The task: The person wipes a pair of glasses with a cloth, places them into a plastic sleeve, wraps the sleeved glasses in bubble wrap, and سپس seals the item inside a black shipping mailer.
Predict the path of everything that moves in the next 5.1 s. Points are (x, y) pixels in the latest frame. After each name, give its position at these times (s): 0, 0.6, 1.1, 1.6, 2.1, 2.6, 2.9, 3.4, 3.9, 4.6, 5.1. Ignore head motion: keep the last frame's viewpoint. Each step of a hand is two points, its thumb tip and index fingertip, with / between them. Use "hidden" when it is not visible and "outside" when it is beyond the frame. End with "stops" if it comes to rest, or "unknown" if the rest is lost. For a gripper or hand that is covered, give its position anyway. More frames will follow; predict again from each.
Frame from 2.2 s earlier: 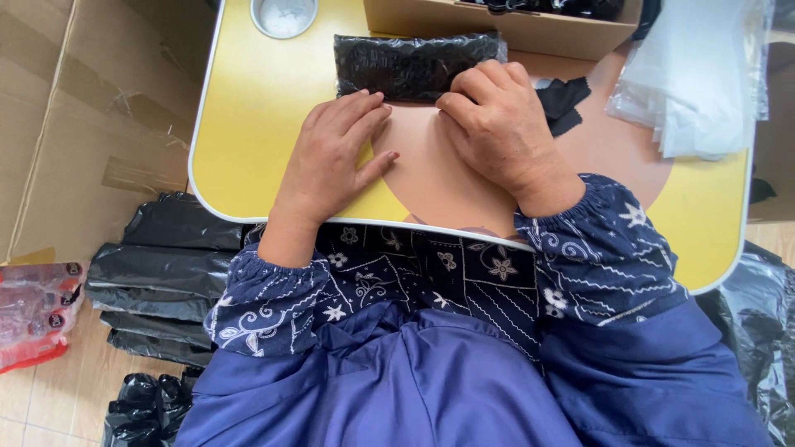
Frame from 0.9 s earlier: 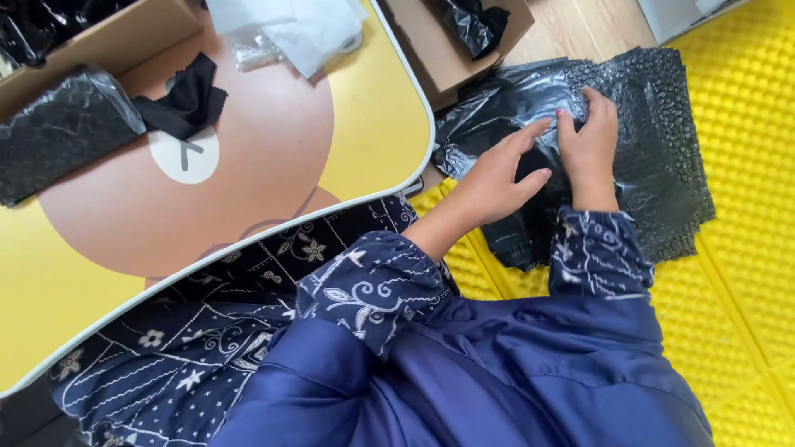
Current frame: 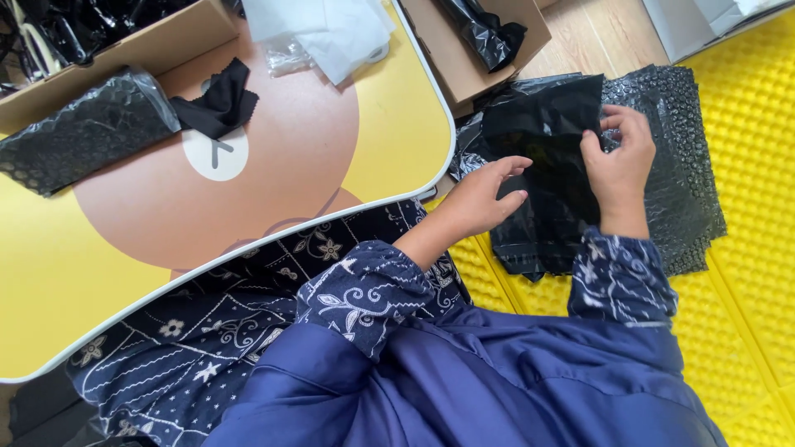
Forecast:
black bubble-wrapped packet: (84, 130) (84, 130) (84, 130) (54, 132) (93, 137) (100, 125) (49, 97) (39, 153) (83, 168) (83, 152) (128, 196)
black plastic shipping mailer: (544, 161) (478, 242) (110, 256) (110, 227) (76, 249) (73, 234) (35, 242) (48, 239) stops
left hand: (524, 194)/(530, 163) (439, 279)/(434, 184) outside outside (89, 262)/(47, 229) (66, 232)/(36, 206) (20, 180)/(1, 147) (28, 186)/(32, 159) (75, 190)/(66, 170) (70, 194)/(59, 176) (100, 201)/(55, 172)
right hand: (592, 132)/(597, 133) (521, 270)/(520, 265) (222, 259)/(209, 235) (105, 130)/(66, 117) (111, 144)/(93, 115) (105, 127)/(84, 90) (52, 98)/(29, 46) (75, 169)/(52, 127) (46, 159)/(20, 127) (50, 88)/(47, 62) (108, 188)/(108, 164)

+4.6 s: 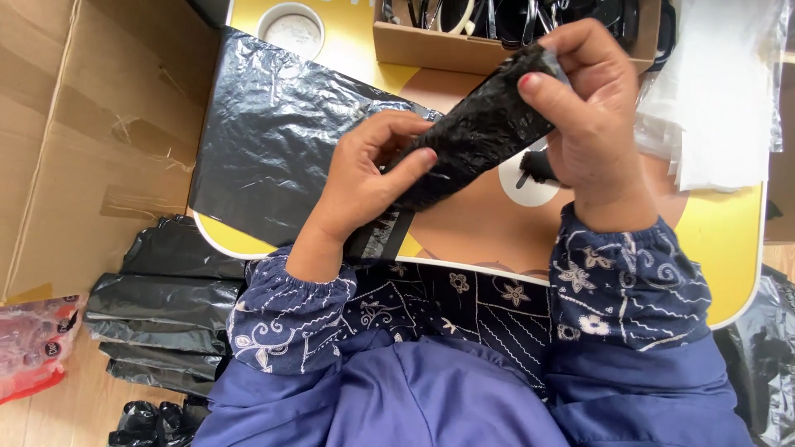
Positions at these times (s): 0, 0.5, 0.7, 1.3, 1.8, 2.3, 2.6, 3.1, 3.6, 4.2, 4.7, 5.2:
black bubble-wrapped packet: (476, 132) (466, 183) (463, 190) (474, 170) (479, 187) (481, 191) (475, 213) (444, 206) (450, 210) hidden hidden hidden
black plastic shipping mailer: (304, 143) (304, 143) (304, 143) (304, 145) (299, 151) (300, 149) (308, 150) (315, 153) (342, 156) (346, 138) (349, 143) (365, 140)
left hand: (429, 153)/(430, 132) (438, 171)/(430, 128) (439, 170)/(431, 117) (374, 180)/(355, 176) (364, 177)/(358, 185) (355, 173)/(355, 183) (362, 171)/(357, 178) (396, 177)/(390, 185) (426, 186)/(421, 191) (495, 258)/(479, 257) (518, 302)/(507, 235) (510, 327)/(492, 264)
right hand: (525, 78)/(543, 58) (475, 174)/(473, 148) (466, 170)/(459, 166) (478, 156)/(479, 140) (482, 168)/(474, 152) (481, 171)/(477, 160) (471, 182)/(460, 172) (447, 170)/(439, 154) (433, 185)/(428, 158) (439, 171)/(447, 164) (425, 193)/(432, 184) (409, 207)/(413, 195)

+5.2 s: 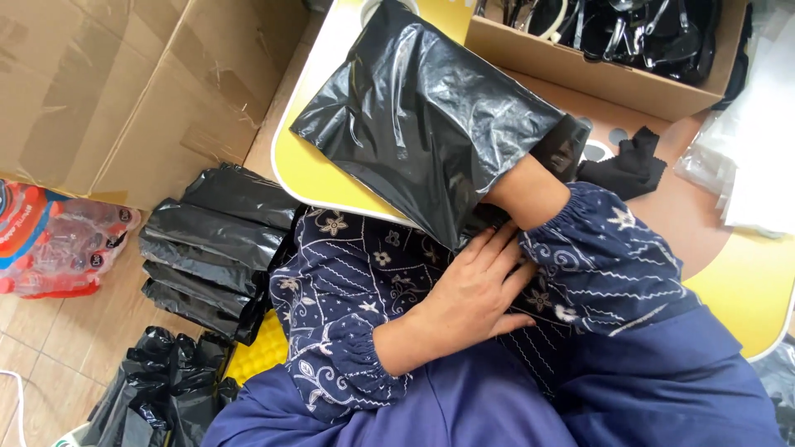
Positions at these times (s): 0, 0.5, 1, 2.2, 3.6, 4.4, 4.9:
black plastic shipping mailer: (435, 127) (418, 124) (426, 137) (469, 210) (460, 159) (466, 167) (462, 187)
left hand: (538, 322)/(534, 259) (515, 336)/(518, 272) (457, 206)/(435, 135) (430, 216)/(437, 157) (401, 124)/(397, 99) (407, 118)/(383, 94) (409, 131)/(412, 108)
right hand: (467, 191)/(473, 181) (477, 187)/(480, 179) (474, 207)/(475, 198) (510, 417)/(468, 378) (525, 132)/(533, 94) (562, 95)/(581, 68) (538, 113)/(553, 87)

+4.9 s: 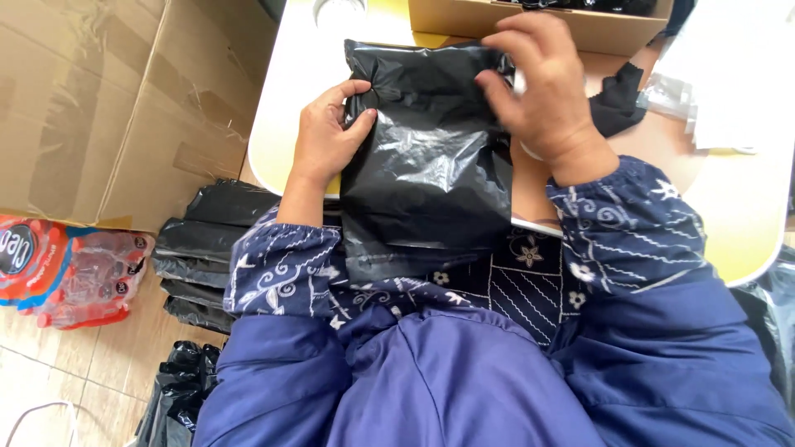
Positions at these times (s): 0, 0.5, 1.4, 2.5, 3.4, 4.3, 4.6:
black plastic shipping mailer: (427, 155) (426, 156) (426, 158) (444, 164) (429, 154) (432, 150) (433, 145)
left hand: (370, 111)/(368, 89) (369, 115)/(366, 79) (369, 114)/(365, 96) (428, 155)/(420, 106) (426, 158)/(416, 105) (419, 146)/(402, 105) (389, 148)/(398, 108)
right hand: (482, 68)/(488, 39) (491, 102)/(496, 84) (509, 167)/(517, 140) (514, 164)/(520, 139) (455, 140)/(458, 106) (459, 131)/(473, 102) (497, 110)/(488, 105)

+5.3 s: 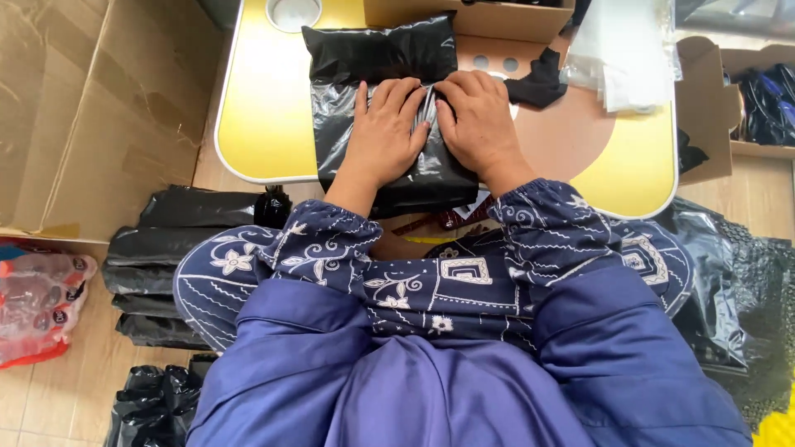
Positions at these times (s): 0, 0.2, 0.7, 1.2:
left hand: (427, 122)/(423, 91) (428, 124)/(423, 92) (417, 122)/(403, 84) (420, 140)/(409, 95)
right hand: (439, 102)/(436, 87) (434, 105)/(432, 85) (443, 101)/(444, 71) (445, 84)/(476, 2)

